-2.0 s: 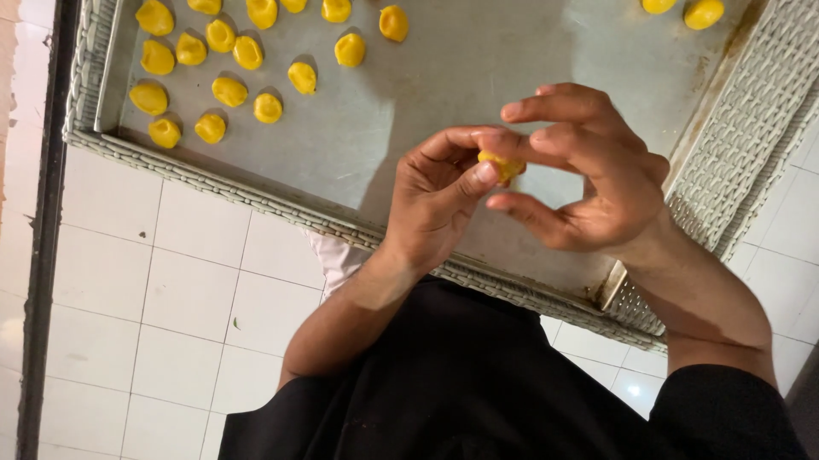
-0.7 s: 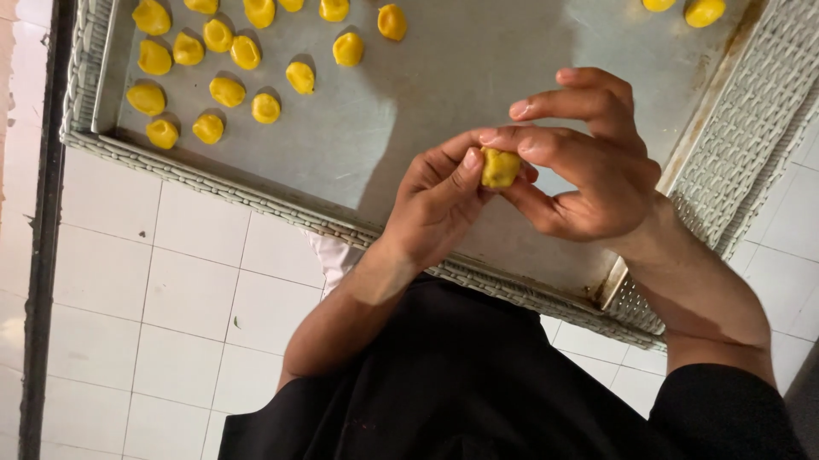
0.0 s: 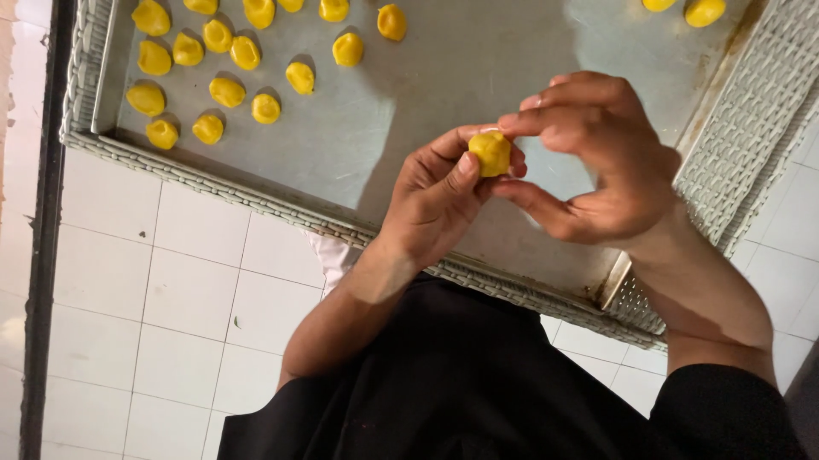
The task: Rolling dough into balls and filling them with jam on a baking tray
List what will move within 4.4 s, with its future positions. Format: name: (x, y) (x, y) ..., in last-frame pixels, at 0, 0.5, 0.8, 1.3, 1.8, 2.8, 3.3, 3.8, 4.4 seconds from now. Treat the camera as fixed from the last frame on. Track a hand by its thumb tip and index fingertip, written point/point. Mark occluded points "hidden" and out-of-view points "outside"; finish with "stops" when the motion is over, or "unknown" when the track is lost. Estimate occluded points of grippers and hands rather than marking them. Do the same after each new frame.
yellow dough ball: (490, 153) (493, 159) (492, 158) (483, 146) (491, 154) (483, 150) (492, 151) (501, 166) (498, 163)
left hand: (474, 162)/(501, 133) (481, 169)/(501, 140) (483, 169)/(498, 142) (489, 173)/(479, 138) (500, 186)/(483, 142) (468, 156)/(499, 120) (475, 166)/(487, 124) (489, 178)/(505, 143) (487, 168)/(507, 131)
right hand: (489, 180)/(534, 142) (503, 166)/(542, 134) (513, 151)/(541, 139) (521, 157)/(575, 103) (504, 176)/(560, 94) (491, 173)/(547, 121) (492, 160)/(531, 134) (480, 173)/(533, 142) (477, 173)/(517, 143)

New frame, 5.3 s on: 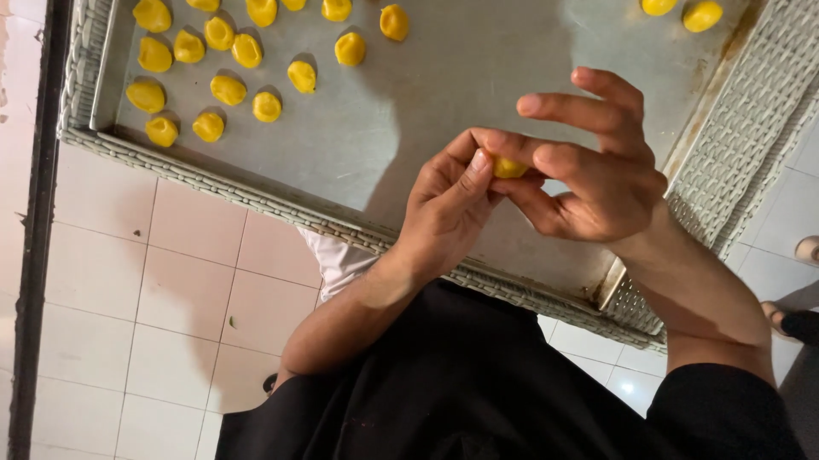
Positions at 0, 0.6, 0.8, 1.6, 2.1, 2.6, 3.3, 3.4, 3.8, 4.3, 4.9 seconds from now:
yellow dough ball: (509, 164) (507, 170) (505, 165) (500, 169) (448, 179) (430, 184) (401, 192) (424, 164) (426, 174) hidden hidden
left hand: (485, 160)/(514, 151) (469, 149)/(513, 157) (492, 163)/(522, 143) (465, 138)/(526, 166) (377, 106)/(487, 61) (341, 127)/(488, 56) (264, 144)/(395, 39) (312, 139)/(442, 50) (334, 112)/(451, 57) (296, 136)/(431, 45) (276, 149)/(427, 45)
right hand: (487, 165)/(526, 160) (487, 166)/(510, 157) (476, 169)/(498, 140) (482, 186)/(531, 163) (457, 241)/(445, 173) (446, 299)/(413, 194) (436, 302)/(404, 224) (448, 280)/(412, 181) (466, 244)/(452, 112) (382, 278)/(330, 161) (379, 291)/(326, 183)

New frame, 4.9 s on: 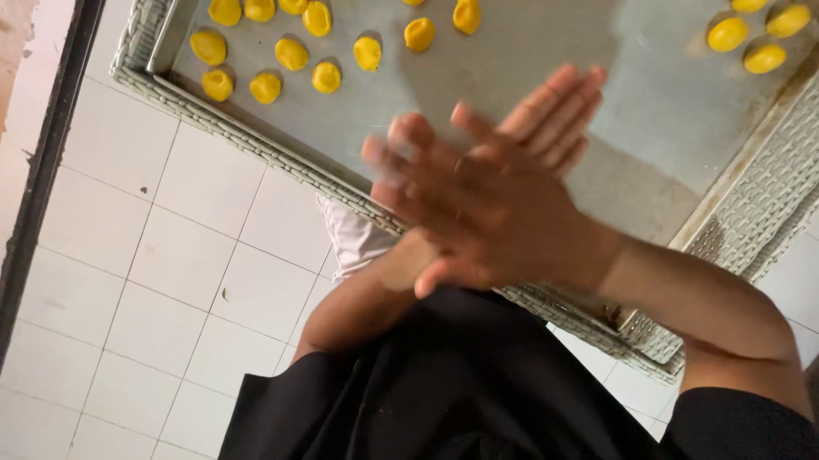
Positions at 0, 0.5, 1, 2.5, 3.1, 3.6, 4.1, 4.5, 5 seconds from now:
yellow dough ball: hidden hidden hidden hidden hidden hidden (473, 169) (448, 159) (474, 164)
left hand: (340, 120)/(512, 39) (356, 121)/(514, 65) (330, 132)/(509, 55) (333, 118)/(500, 44) (351, 121)/(526, 59) (355, 85)/(523, 12) (349, 135)/(473, 47) (360, 83)/(500, 35) (382, 90)/(516, 33)
right hand: (417, 280)/(382, 163) (431, 248)/(416, 146) (414, 299)/(376, 199) (411, 278)/(372, 168) (413, 287)/(380, 174) (416, 284)/(374, 163) (422, 261)/(382, 147) (494, 171)/(545, 72) (472, 162)/(487, 148)

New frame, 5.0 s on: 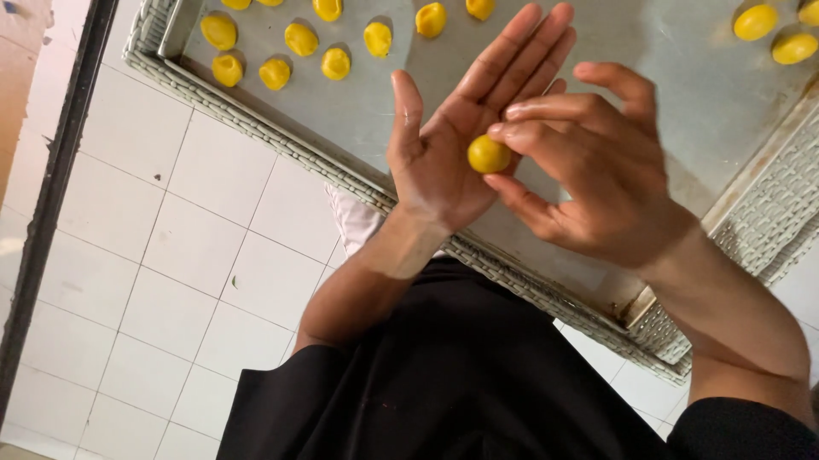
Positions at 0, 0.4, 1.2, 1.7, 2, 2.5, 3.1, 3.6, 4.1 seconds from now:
yellow dough ball: (488, 155) hidden hidden hidden hidden hidden (444, 144) (526, 134) (650, 47)
left hand: (397, 77)/(535, 21) (442, 82)/(511, 115) (394, 117)/(439, 102) (340, 85)/(509, 20) (345, 91)/(494, 14) (386, 93)/(462, 28) (349, 81)/(488, 32) (440, 90)/(518, 11) (505, 87)/(515, 12)
right hand: (485, 152)/(501, 137) (447, 219)/(438, 101) (426, 249)/(407, 131) (418, 264)/(392, 149) (405, 262)/(379, 154) (418, 217)/(406, 84) (553, 172)/outside (598, 84)/(508, 95) (615, 68)/(625, 32)

